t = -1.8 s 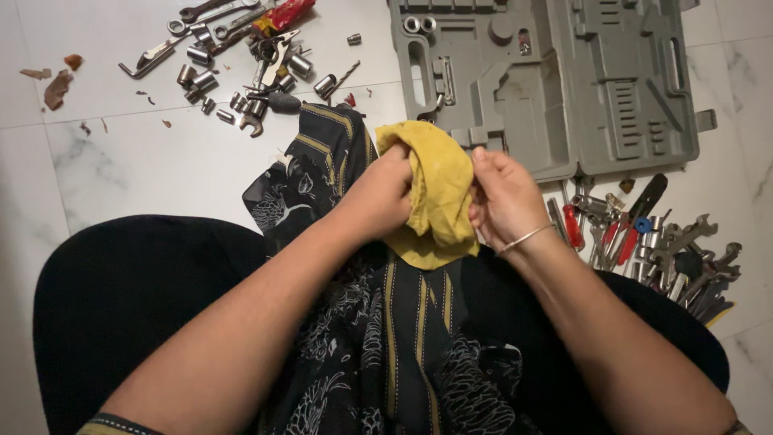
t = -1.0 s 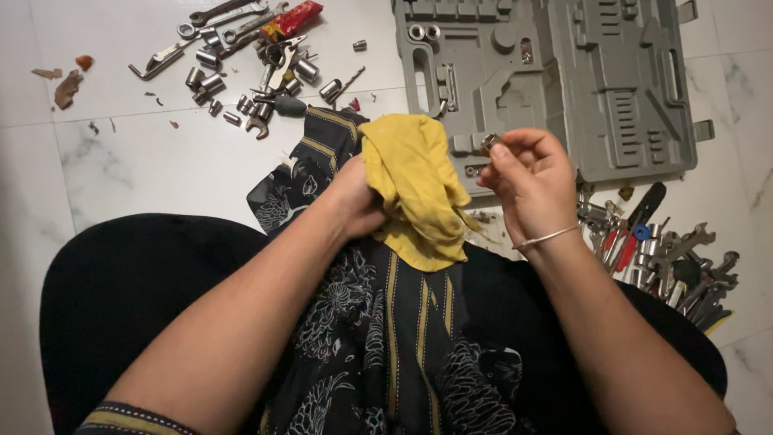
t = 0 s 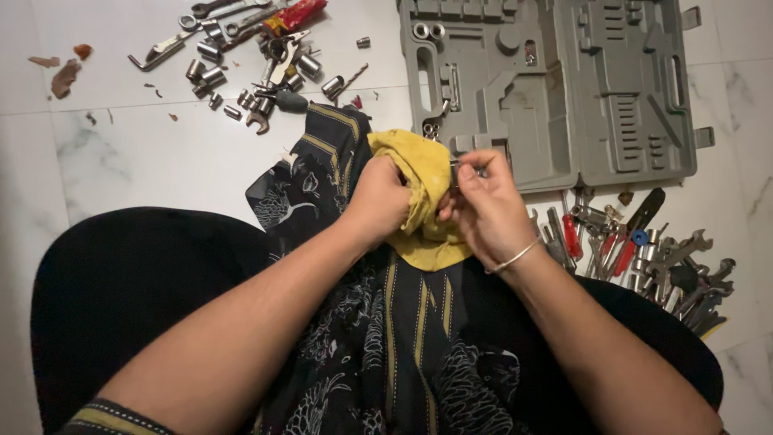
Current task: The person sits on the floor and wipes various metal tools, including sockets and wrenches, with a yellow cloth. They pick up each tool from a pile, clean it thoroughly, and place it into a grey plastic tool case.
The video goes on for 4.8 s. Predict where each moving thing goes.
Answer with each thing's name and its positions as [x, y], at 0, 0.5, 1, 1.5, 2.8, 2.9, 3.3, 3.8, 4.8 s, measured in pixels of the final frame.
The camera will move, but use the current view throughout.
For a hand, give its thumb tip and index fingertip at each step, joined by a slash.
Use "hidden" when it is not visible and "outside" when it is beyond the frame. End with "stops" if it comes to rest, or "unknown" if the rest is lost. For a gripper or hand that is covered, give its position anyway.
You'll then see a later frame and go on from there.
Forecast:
small chrome socket: [457, 172] [447, 170] [442, 180] [448, 172] [491, 152] [495, 147] [458, 161] [452, 172] [453, 175]
left hand: [443, 194]/[444, 187] [428, 180]/[435, 170] [425, 170]/[435, 161] [420, 168]/[450, 163] [415, 163]/[440, 155] [411, 164]/[433, 156] [435, 176]/[452, 168] [433, 178]/[438, 156] [437, 188]/[449, 160]
right hand: [464, 167]/[461, 162] [441, 185]/[438, 158] [438, 190]/[444, 158] [445, 191]/[448, 162] [482, 166]/[489, 137] [490, 165]/[494, 136] [458, 173]/[447, 145] [445, 190]/[448, 155] [448, 194]/[449, 159]

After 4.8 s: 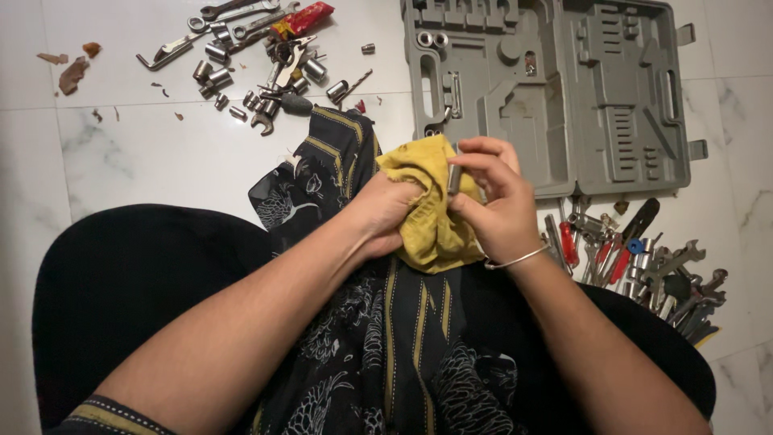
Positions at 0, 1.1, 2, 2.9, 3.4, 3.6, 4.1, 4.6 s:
yellow cloth: [431, 204] [429, 206] [423, 206] [414, 195] [412, 195] [411, 199] [402, 195] [398, 191]
small chrome socket: [454, 179] [457, 178] hidden [445, 51] stops
left hand: [438, 191]/[450, 164] [429, 192]/[438, 162] [428, 183]/[440, 175] [388, 154]/[406, 150] [387, 152]/[405, 150] [386, 155]/[404, 154] [367, 152]/[386, 151] [356, 147]/[371, 148]
right hand: [449, 197]/[451, 163] [449, 198]/[453, 165] [448, 183]/[444, 164] [445, 58]/[453, 48] [446, 53]/[445, 49] [472, 51]/[466, 45] [325, 68]/[327, 59] [308, 68]/[318, 57]

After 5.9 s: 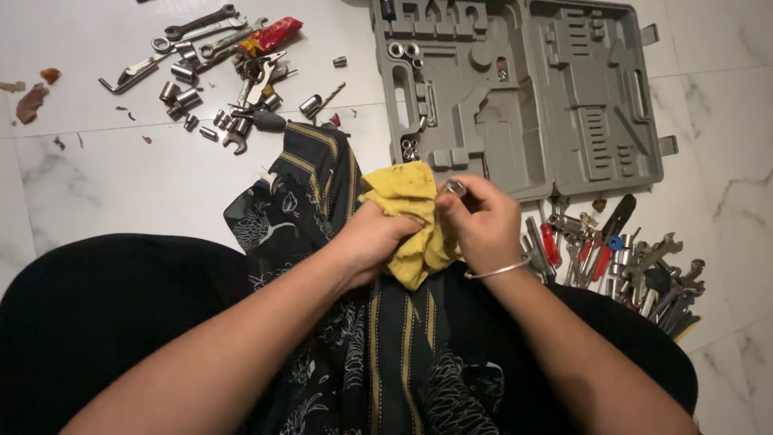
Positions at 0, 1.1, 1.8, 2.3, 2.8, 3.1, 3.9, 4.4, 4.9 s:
yellow cloth: [413, 220] [404, 233] [395, 276] [404, 254] [405, 256] [404, 250] [414, 250] [402, 271] [408, 262]
wide chrome socket: [455, 188] [422, 227] [431, 251] [428, 234] [428, 233] [433, 239] [433, 245] [433, 250] [434, 236]
left hand: [419, 225]/[430, 196] [408, 226]/[398, 211] [420, 259]/[434, 264] [411, 233]/[397, 234] [420, 239]/[417, 229] [416, 233]/[407, 222] [419, 238]/[404, 233] [423, 262]/[435, 255] [424, 241]/[408, 234]
right hand: [432, 200]/[441, 187] [414, 239]/[426, 218] [425, 252]/[438, 241] [433, 206]/[428, 234] [436, 209]/[439, 232] [433, 208]/[427, 234] [438, 201]/[435, 228] [443, 227]/[445, 235] [435, 209]/[434, 233]

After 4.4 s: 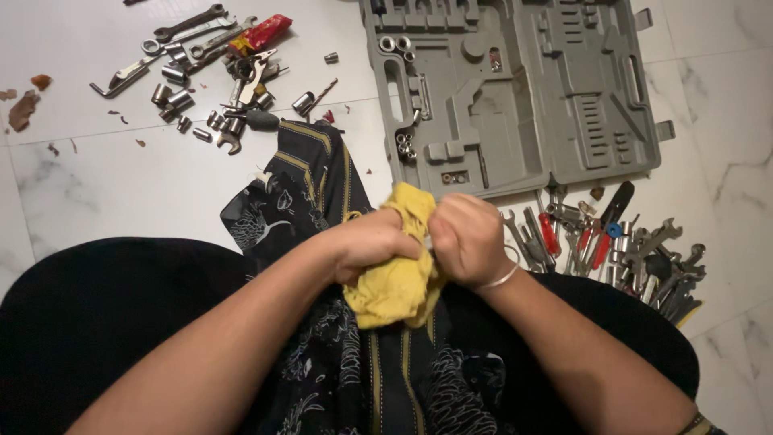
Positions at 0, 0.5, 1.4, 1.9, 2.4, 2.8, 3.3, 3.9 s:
yellow cloth: [399, 263] [404, 255] [401, 256] [399, 255] [408, 236] [401, 216] [405, 210] [420, 221]
wide chrome socket: [429, 242] [431, 229] [429, 228] [438, 220] [445, 213] [481, 180] [466, 178] [462, 187]
left hand: [419, 254]/[431, 247] [419, 233]/[403, 227] [427, 234]/[429, 217] [423, 233]/[422, 219] [405, 221]/[404, 213] [379, 165]/[413, 174] [392, 160]/[425, 169] [421, 221]/[423, 211]
right hand: [437, 218]/[440, 227] [430, 201]/[430, 225] [436, 202]/[436, 215] [431, 200]/[431, 215] [449, 195]/[453, 218] [501, 141]/[470, 190] [469, 169]/[476, 170] [468, 157]/[462, 183]

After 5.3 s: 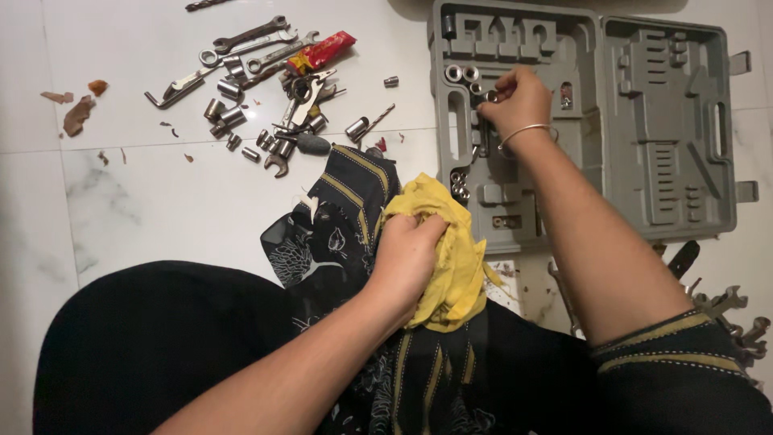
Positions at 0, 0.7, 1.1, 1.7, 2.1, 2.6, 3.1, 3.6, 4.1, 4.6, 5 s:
wide chrome socket: [492, 97] [479, 96] stops
left hand: [445, 219]/[460, 222] [445, 221]/[460, 229] [442, 223]/[458, 229] [443, 224]/[459, 229] [443, 225]/[458, 228] [441, 226]/[453, 235] stops
right hand: [480, 107]/[501, 90] [480, 106]/[494, 91] [480, 102]/[492, 92] [474, 106]/[488, 93] [478, 99]/[488, 94] [485, 93]/[490, 87] [493, 79]/[497, 73] [465, 68]/[461, 54] [469, 67]/[466, 53] [466, 63]/[465, 50] [481, 64]/[473, 55]

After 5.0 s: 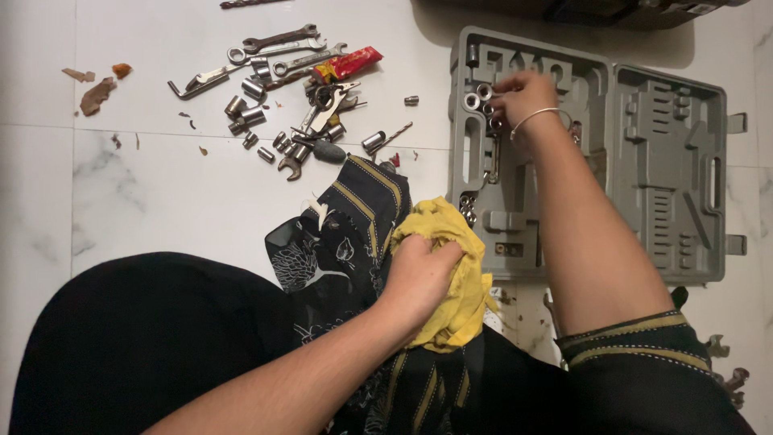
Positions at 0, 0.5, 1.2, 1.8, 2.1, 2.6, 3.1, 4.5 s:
chrome socket: [484, 91] [483, 88] [482, 85] [491, 84] [511, 92] [487, 94] stops
right hand: [501, 94]/[494, 85] [482, 101]/[476, 79] [488, 97]/[473, 75] [502, 91]/[495, 67] [512, 105]/[510, 83] [493, 99]/[485, 80] [486, 108]/[497, 88] [490, 99]/[487, 91]

